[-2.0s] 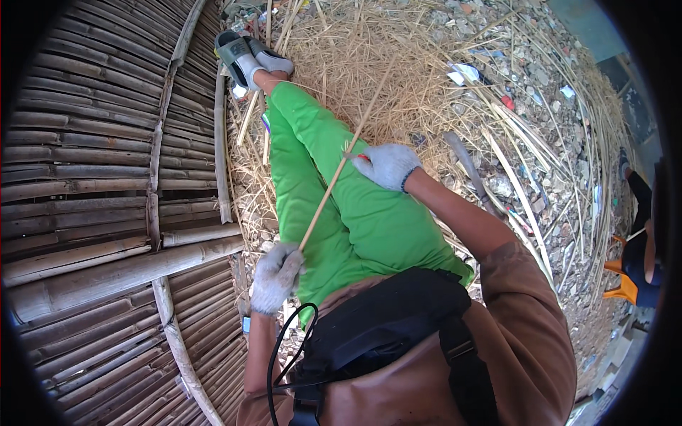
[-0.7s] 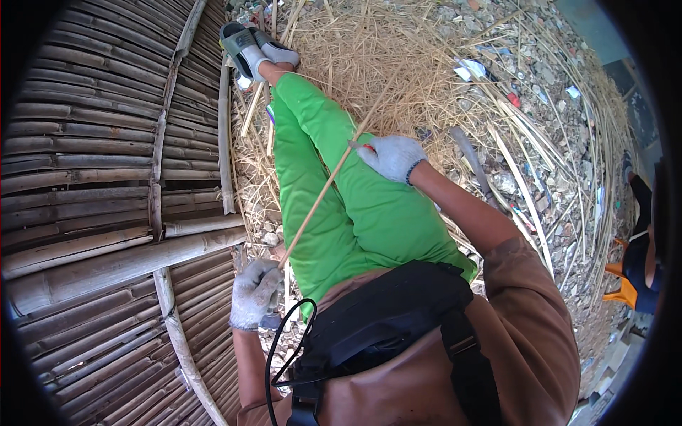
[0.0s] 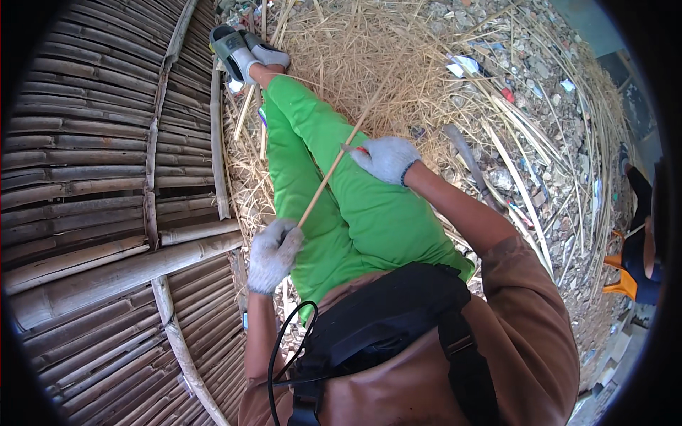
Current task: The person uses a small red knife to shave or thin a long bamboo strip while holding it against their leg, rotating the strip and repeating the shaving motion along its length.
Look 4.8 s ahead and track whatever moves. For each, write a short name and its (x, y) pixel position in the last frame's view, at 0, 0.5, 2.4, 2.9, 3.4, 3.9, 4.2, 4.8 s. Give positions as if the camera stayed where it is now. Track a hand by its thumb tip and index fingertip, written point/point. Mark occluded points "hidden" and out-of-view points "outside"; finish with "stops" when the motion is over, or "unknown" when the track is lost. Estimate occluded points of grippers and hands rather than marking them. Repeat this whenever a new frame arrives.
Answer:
long thin bamboo strip: (342, 152) (347, 141) (344, 143) (344, 147) (334, 159) (346, 143) (328, 170) (352, 134)
left hand: (296, 233)/(297, 235) (301, 217)/(301, 222) (292, 216)/(292, 216) (290, 223)/(288, 224) (275, 255)/(276, 254) (301, 217)/(298, 217) (264, 274)/(261, 270) (309, 198)/(306, 198)

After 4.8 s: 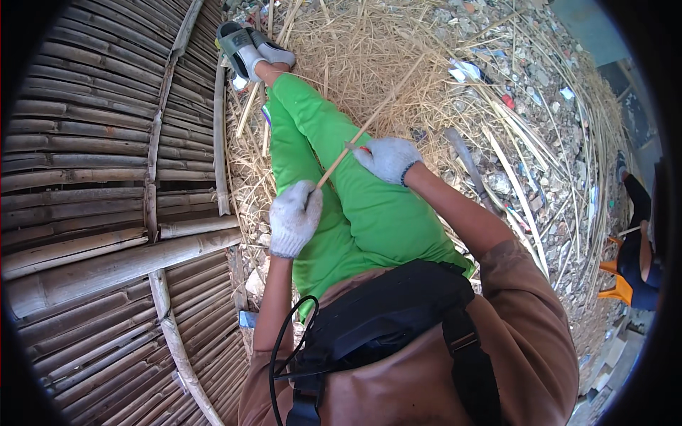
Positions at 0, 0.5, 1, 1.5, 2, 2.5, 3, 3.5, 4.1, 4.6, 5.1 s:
long thin bamboo strip: (360, 133) (327, 175) (356, 134) (327, 169) (354, 139) (323, 170) (356, 137) (317, 170) (349, 144) (320, 165) (353, 139)
left hand: (315, 193)/(311, 194) (253, 275)/(252, 272) (310, 193)/(308, 192) (239, 272)/(241, 269) (294, 199)/(293, 194) (229, 273)/(233, 271) (295, 194)/(294, 189) (225, 263)/(224, 258) (278, 199)/(280, 196) (228, 247)/(227, 243) (286, 195)/(286, 191)

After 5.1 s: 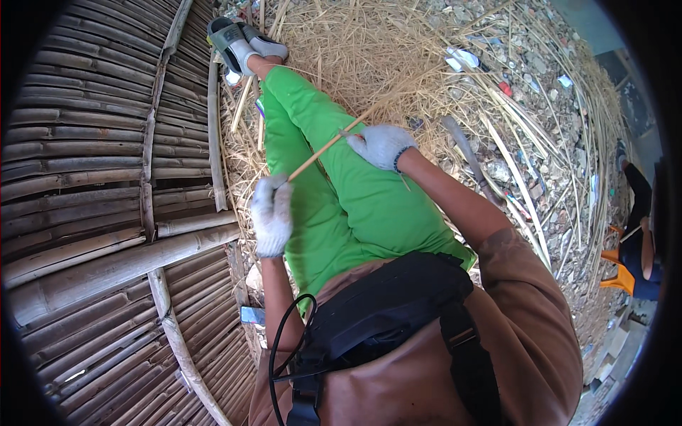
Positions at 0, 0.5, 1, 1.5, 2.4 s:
long thin bamboo strip: (347, 129) (313, 160) (347, 128) (313, 160) (336, 139)
left hand: (281, 187)/(281, 184) (225, 254)/(224, 250) (283, 189)/(287, 182) (229, 248)/(228, 247) (265, 202)/(264, 195)

